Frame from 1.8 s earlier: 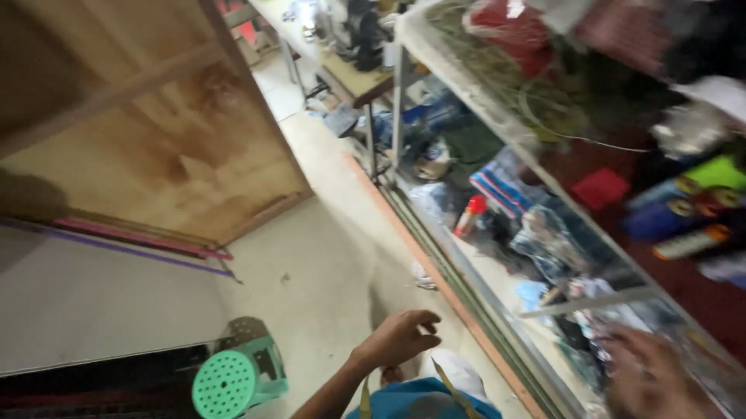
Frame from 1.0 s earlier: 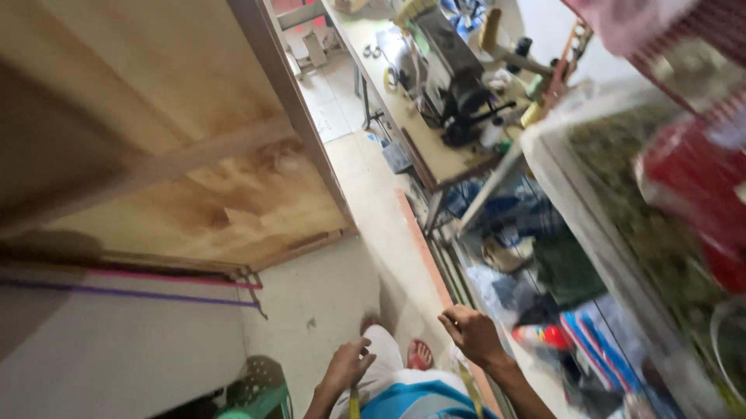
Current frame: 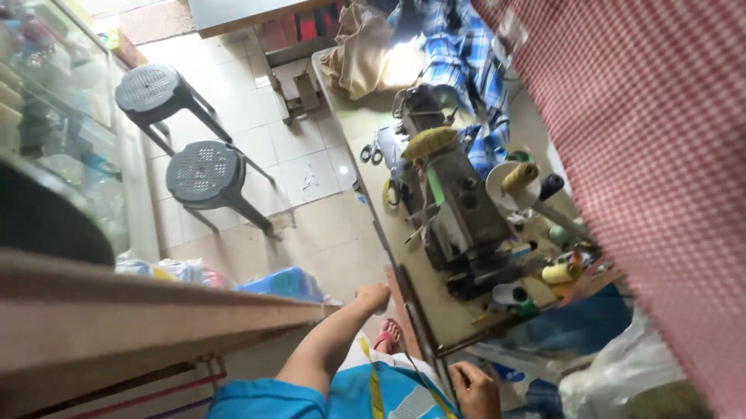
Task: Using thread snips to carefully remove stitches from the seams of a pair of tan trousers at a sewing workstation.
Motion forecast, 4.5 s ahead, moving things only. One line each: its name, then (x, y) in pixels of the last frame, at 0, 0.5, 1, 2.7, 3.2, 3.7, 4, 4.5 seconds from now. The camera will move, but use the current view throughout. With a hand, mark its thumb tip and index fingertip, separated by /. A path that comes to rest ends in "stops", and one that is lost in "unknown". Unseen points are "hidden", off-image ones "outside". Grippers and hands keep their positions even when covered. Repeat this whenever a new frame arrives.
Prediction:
small black-handled scissors: (372, 150) (372, 150) (372, 150) (372, 150) (372, 150) (372, 150) (382, 140) (397, 161)
left hand: (379, 304)/(384, 301) (347, 247)/(344, 251) (284, 202)/(283, 211) unknown
right hand: (451, 367)/(453, 372) (461, 292)/(458, 299) (375, 158)/(374, 166) (338, 119)/(341, 97) (339, 118)/(340, 94) (326, 89)/(339, 84) (357, 112)/(369, 110) (380, 152)/(384, 145)

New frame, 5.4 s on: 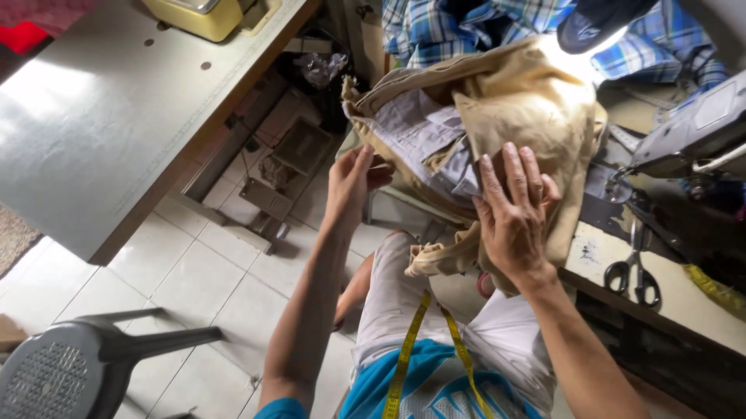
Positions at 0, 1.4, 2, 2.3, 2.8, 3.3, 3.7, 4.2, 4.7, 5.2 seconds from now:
tan trousers: (484, 157) (476, 249) (498, 246) (495, 243) (499, 241) (495, 244) (494, 245) (501, 247) (512, 246) (503, 249)
large shears with yellow-wrapped handles: (694, 265) (694, 265) (694, 265) (694, 265) (694, 265) (694, 265) (694, 265) (694, 265) (692, 229) (596, 274)
left hand: (368, 146)/(377, 149) (489, 137)/(490, 151) (552, 172)/(547, 174) (536, 175)/(530, 179) (555, 167)/(552, 167) (551, 152)/(539, 163) (548, 138)/(541, 157) (555, 165)/(548, 135) (567, 170)/(562, 147) (548, 184)/(535, 161)
right hand: (475, 192)/(482, 160) (547, 235)/(557, 212) (549, 162)/(533, 170) (549, 162)/(542, 171) (601, 156)/(586, 165) (561, 174)/(563, 184) (563, 173)/(562, 185) (622, 187)/(614, 183) (712, 218)/(706, 214) (582, 222)/(576, 230)

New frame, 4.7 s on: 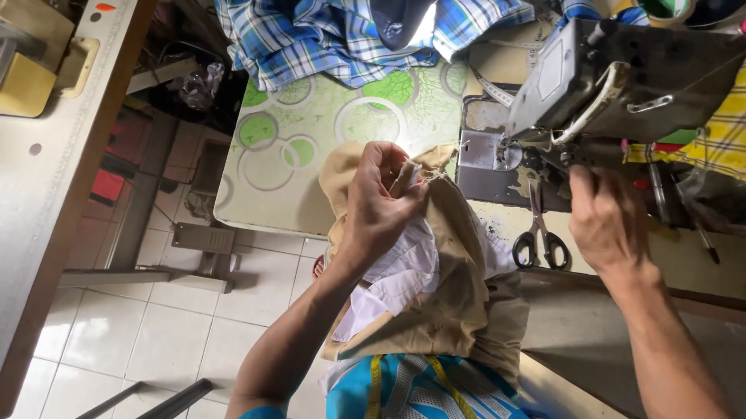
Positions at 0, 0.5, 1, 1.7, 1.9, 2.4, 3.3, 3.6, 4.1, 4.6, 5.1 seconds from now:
tan trousers: (414, 256) (404, 260) (414, 264) (408, 260) (407, 260) (407, 262) (407, 263) (409, 264) (398, 267) stops
large shears with yellow-wrapped handles: (577, 180) (484, 275) (483, 269) (492, 238) (491, 237) (490, 232) (492, 234) (493, 235) (481, 230) (472, 238) (483, 251)
left hand: (422, 185)/(406, 166) (410, 203)/(389, 184) (412, 204)/(382, 197) (416, 195)/(390, 168) (403, 200)/(393, 167) (412, 186)/(398, 158) (420, 201)/(413, 193) (422, 201)/(427, 194) (414, 201)/(424, 198) (422, 214)/(429, 206) (429, 207)/(439, 203)
right hand: (584, 176)/(579, 172) (448, 241)/(445, 250) (437, 218)/(437, 235) (450, 197)/(455, 211) (448, 195)/(456, 213) (448, 196)/(458, 215) (452, 198)/(457, 213) (452, 195)/(453, 207) (420, 204)/(428, 207) (426, 210)/(436, 208) (450, 207)/(450, 217)

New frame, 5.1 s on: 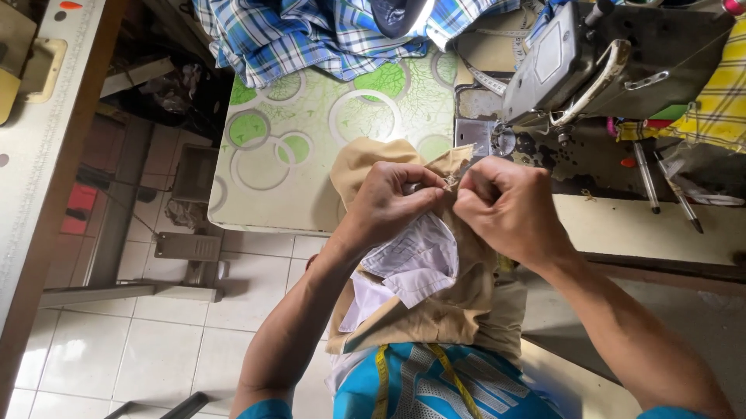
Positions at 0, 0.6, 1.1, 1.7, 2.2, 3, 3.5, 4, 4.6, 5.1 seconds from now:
tan trousers: (414, 256) (417, 251) (419, 249) (434, 247) (436, 252) (444, 247) (446, 246) (488, 331) (499, 352) (473, 296)
large shears with yellow-wrapped handles: (504, 233) (514, 236) (518, 238) (601, 225) (634, 189) stops
left hand: (447, 193)/(455, 188) (441, 188)/(445, 183) (442, 189)/(446, 183) (432, 206)/(439, 197) (417, 214)/(429, 196) (444, 226)/(448, 207) (432, 230)/(446, 200) (453, 277)/(466, 254) (419, 289)/(397, 267) (459, 231)/(458, 224)
right hand: (466, 192)/(466, 201) (458, 196)/(467, 206) (456, 195)/(470, 213) (536, 198)/(548, 195) (520, 202)/(521, 198) (452, 375)/(463, 338) (442, 294)/(462, 285) (532, 326)/(531, 328) (604, 293)/(581, 277) (559, 258)/(548, 257)

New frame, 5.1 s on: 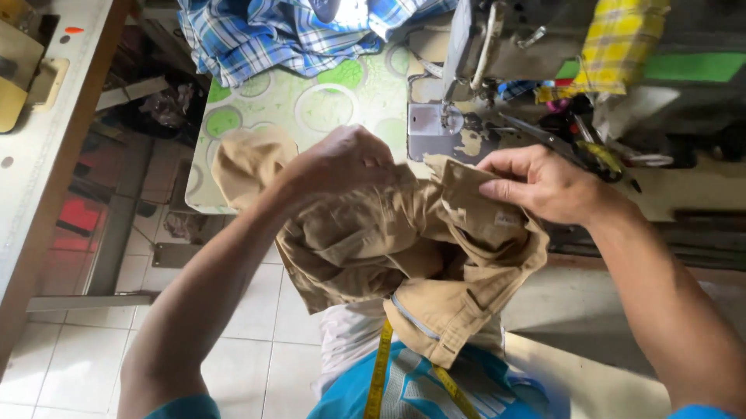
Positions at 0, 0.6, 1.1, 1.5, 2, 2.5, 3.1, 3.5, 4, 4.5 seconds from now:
tan trousers: (408, 239) (400, 215) (406, 224) (408, 226) (406, 229) (395, 233) (374, 234) (362, 227) (360, 234) (362, 234)
left hand: (394, 182)/(396, 178) (403, 168)/(403, 176) (412, 180)/(413, 187) (416, 185)/(417, 188) (397, 194)/(395, 186) (387, 184)/(378, 185) (394, 202)/(391, 193) (373, 199)/(374, 180) (372, 205)/(369, 185) (366, 221)/(340, 203)
right hand: (474, 193)/(467, 195) (429, 174)/(429, 183) (442, 186)/(428, 189) (445, 185)/(430, 192) (442, 175)/(443, 173) (417, 185)/(433, 187) (389, 188)/(401, 196) (378, 226)/(367, 192) (390, 202)/(400, 168) (379, 190)/(377, 182)

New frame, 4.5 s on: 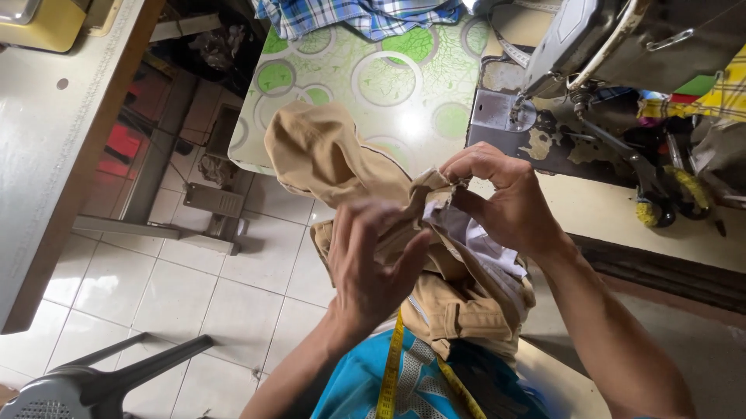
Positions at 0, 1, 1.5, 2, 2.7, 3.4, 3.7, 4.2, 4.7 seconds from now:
tan trousers: (414, 239) (436, 233) (452, 225) (446, 220) (437, 229) (421, 226) (420, 227) (492, 296) (525, 261)
left hand: (427, 232)/(402, 208) (471, 164)/(479, 144) (510, 175)/(512, 175) (516, 157)/(513, 164) (439, 136)/(453, 138) (480, 145)/(442, 88) (482, 184)/(476, 188) (615, 312)/(617, 311) (529, 156)/(532, 161)
right hand: (441, 194)/(441, 186) (497, 180)/(490, 185) (511, 184)/(507, 188) (505, 187)/(500, 187) (452, 187)/(444, 197) (462, 170)/(464, 178) (459, 215)/(458, 216) (653, 326)/(640, 311) (549, 166)/(555, 173)

